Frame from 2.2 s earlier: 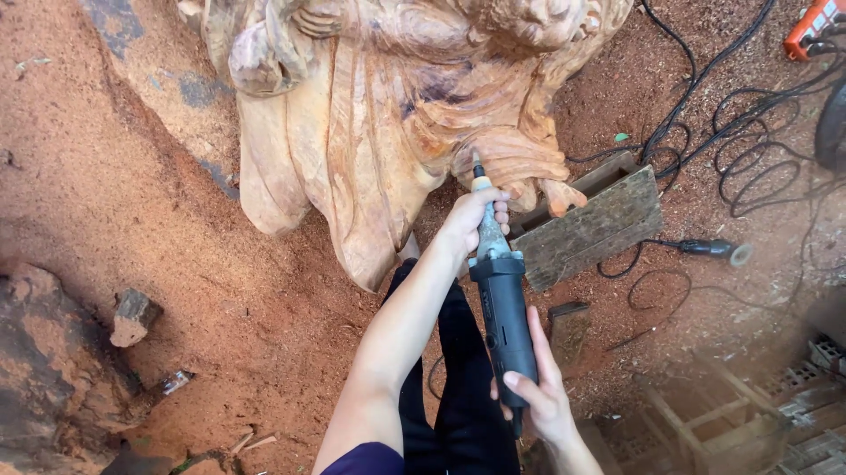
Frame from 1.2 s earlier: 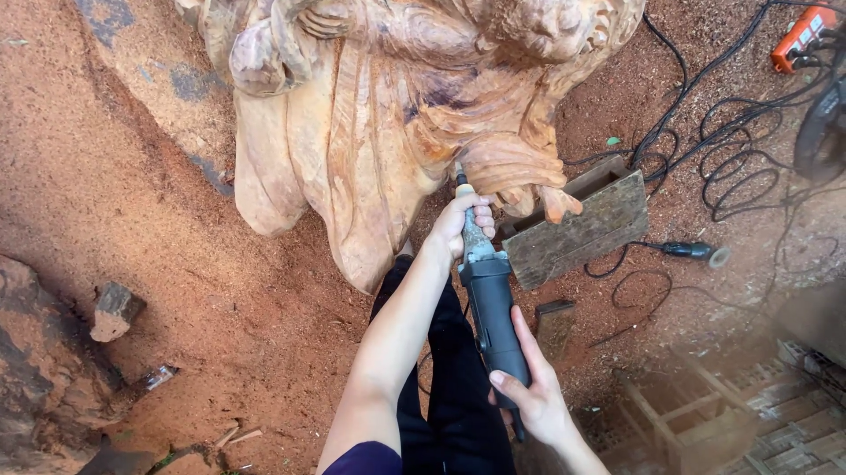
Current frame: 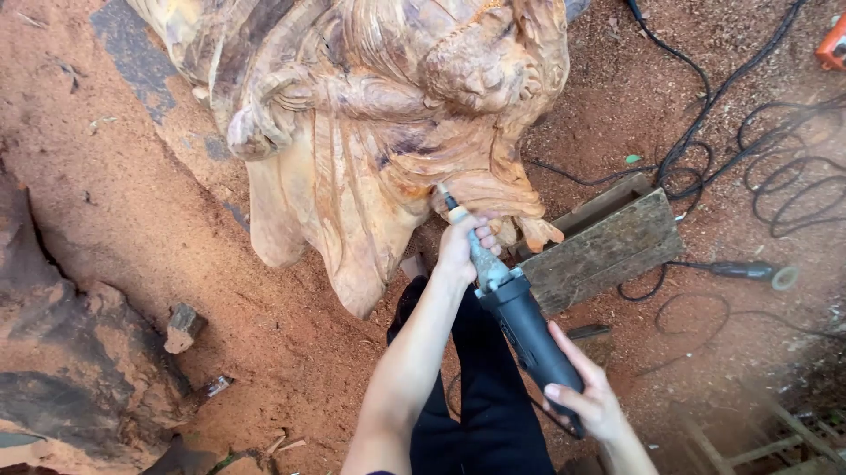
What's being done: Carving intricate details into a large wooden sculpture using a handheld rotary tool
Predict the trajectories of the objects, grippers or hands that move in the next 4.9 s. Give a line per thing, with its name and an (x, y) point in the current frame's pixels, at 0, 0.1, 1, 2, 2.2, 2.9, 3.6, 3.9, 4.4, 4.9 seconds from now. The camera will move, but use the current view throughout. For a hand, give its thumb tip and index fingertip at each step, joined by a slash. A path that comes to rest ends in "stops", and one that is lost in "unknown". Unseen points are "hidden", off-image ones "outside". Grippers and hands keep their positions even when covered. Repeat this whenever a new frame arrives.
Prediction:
black and silver corded rotary tool: (510, 303) (507, 292) (506, 265) (510, 244) (512, 243) (524, 243) (536, 236) (544, 233) (556, 227) (571, 223)
left hand: (487, 222)/(494, 216) (464, 215)/(468, 209) (465, 185)/(470, 185) (468, 179)/(467, 182) (469, 178)/(469, 181) (479, 180)/(480, 181) (487, 178)/(477, 181) (491, 177)/(483, 179) (500, 174)/(495, 174) (513, 170)/(503, 174)
right hand: (547, 388)/(554, 323) (558, 355)/(561, 303) (558, 323)/(558, 285) (563, 292)/(556, 255) (564, 290)/(557, 252) (576, 289)/(568, 249) (602, 288)/(596, 244) (611, 286)/(605, 241) (631, 282)/(622, 236) (655, 278)/(646, 230)

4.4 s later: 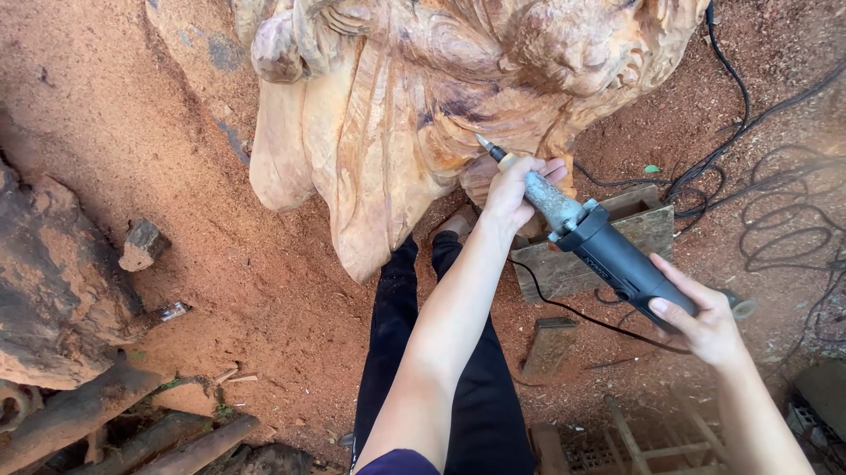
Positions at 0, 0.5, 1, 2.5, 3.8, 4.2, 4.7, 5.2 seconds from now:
black and silver corded rotary tool: (591, 235) (610, 234) (627, 263) (628, 216) (667, 203) (687, 226) (596, 450) outside
left hand: (546, 164)/(539, 162) (561, 163)/(547, 164) (579, 179)/(571, 175) (560, 147)/(552, 154) (590, 137)/(573, 138) (618, 138)/(615, 135) (569, 322)/(583, 313) outside
right hand: (655, 307)/(656, 259) (685, 311)/(688, 261) (703, 361)/(717, 303) (716, 293)/(717, 233) (777, 290)/(776, 218) (782, 335)/(795, 253) unknown

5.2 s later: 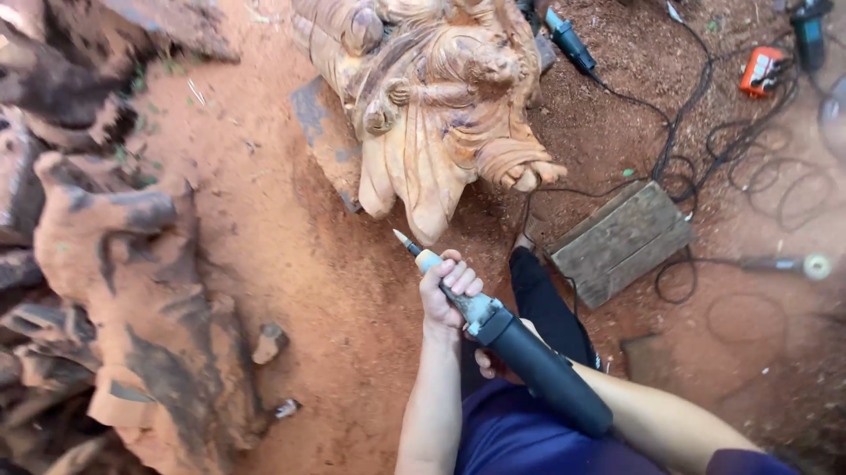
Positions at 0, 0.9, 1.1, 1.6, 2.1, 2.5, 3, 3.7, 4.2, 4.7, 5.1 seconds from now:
black and silver corded rotary tool: (505, 336) (425, 400) (393, 388) (376, 403) (473, 359) (701, 338) outside (810, 289) outside outside (823, 194)
left hand: (452, 266)/(457, 255) (329, 339)/(332, 323) (288, 367)/(287, 352) (295, 385)/(292, 377) (409, 308)/(410, 304) (635, 272)/(635, 266) outside (827, 193)/(821, 190) (751, 319)/(744, 271) outside (777, 124)/(768, 120)
right hand: (519, 468)/(489, 428) (516, 459)/(458, 396) (536, 424)/(514, 406) (764, 421)/(772, 405) outside (810, 379)/(799, 354) outside (784, 320)/(826, 228) outside outside (843, 210)/(794, 163)

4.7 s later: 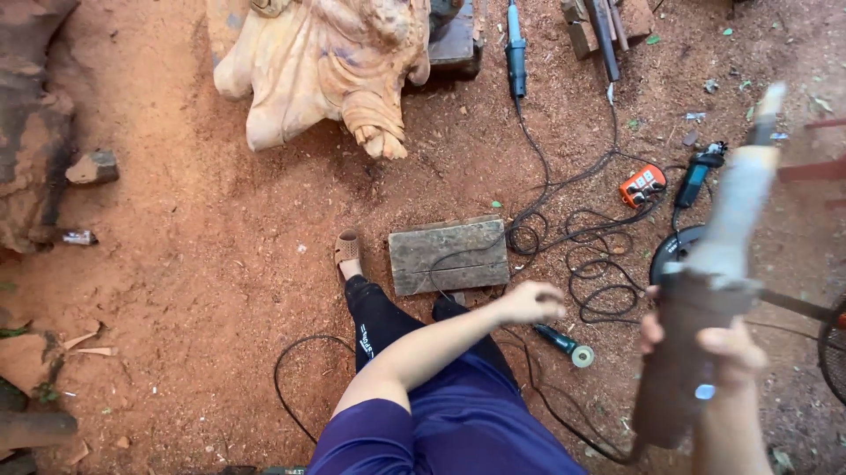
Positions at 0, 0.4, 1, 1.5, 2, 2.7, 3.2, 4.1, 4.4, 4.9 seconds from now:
black and silver corded rotary tool: (703, 298) (506, 249) (437, 130) (437, 119) (437, 115) (425, 101) (429, 99) (427, 96) (428, 102) (437, 105)
left hand: (565, 312)/(566, 296) (517, 179)/(524, 177) (444, 67)/(435, 77) (438, 53)/(434, 70) (438, 55)/(435, 69) (428, 48)/(437, 55) (436, 44)/(431, 45) (435, 47)/(429, 50) (436, 51)/(430, 55) (439, 53)/(431, 55)
right hand: (708, 339)/(653, 293) (495, 263)/(504, 215) (430, 141)/(447, 113) (430, 136)/(447, 108) (429, 131)/(446, 103) (419, 102)/(446, 98) (430, 123)/(454, 115) (426, 114)/(449, 108) (427, 124)/(452, 117) (440, 131)/(463, 120)

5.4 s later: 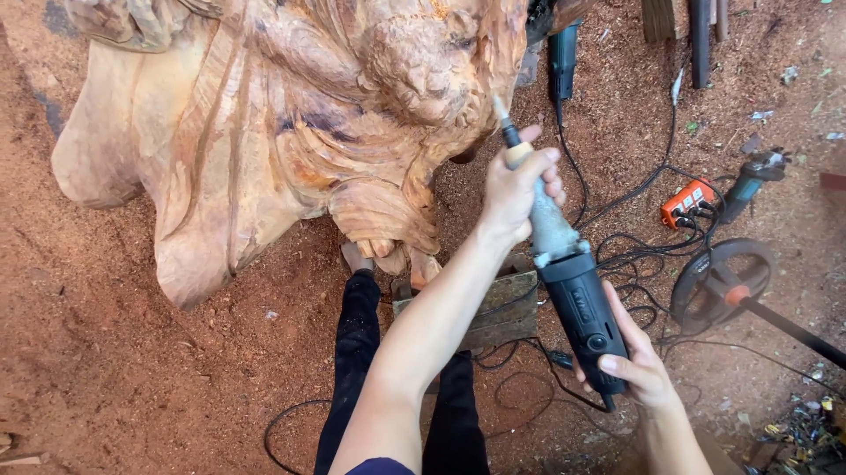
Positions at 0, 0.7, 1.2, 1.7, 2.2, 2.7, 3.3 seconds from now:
black and silver corded rotary tool: (570, 274) (601, 403) (696, 422) (676, 398) (614, 331) (587, 303) (578, 294)
low wooden plank stool: (489, 311) (489, 311) (480, 312) (542, 320) (512, 327) (460, 346) (454, 365)
left hand: (557, 154)/(543, 127) (628, 317)/(625, 313) (483, 345)/(460, 342) (604, 360)/(604, 333) (504, 291)/(482, 289) (431, 321)/(404, 310) (454, 326)/(446, 319)
right hand: (604, 363)/(606, 283) (591, 446)/(573, 419) (706, 460)/(666, 429) (674, 425)/(641, 398) (609, 354)/(585, 330) (590, 329)/(567, 309) (580, 319)/(556, 300)

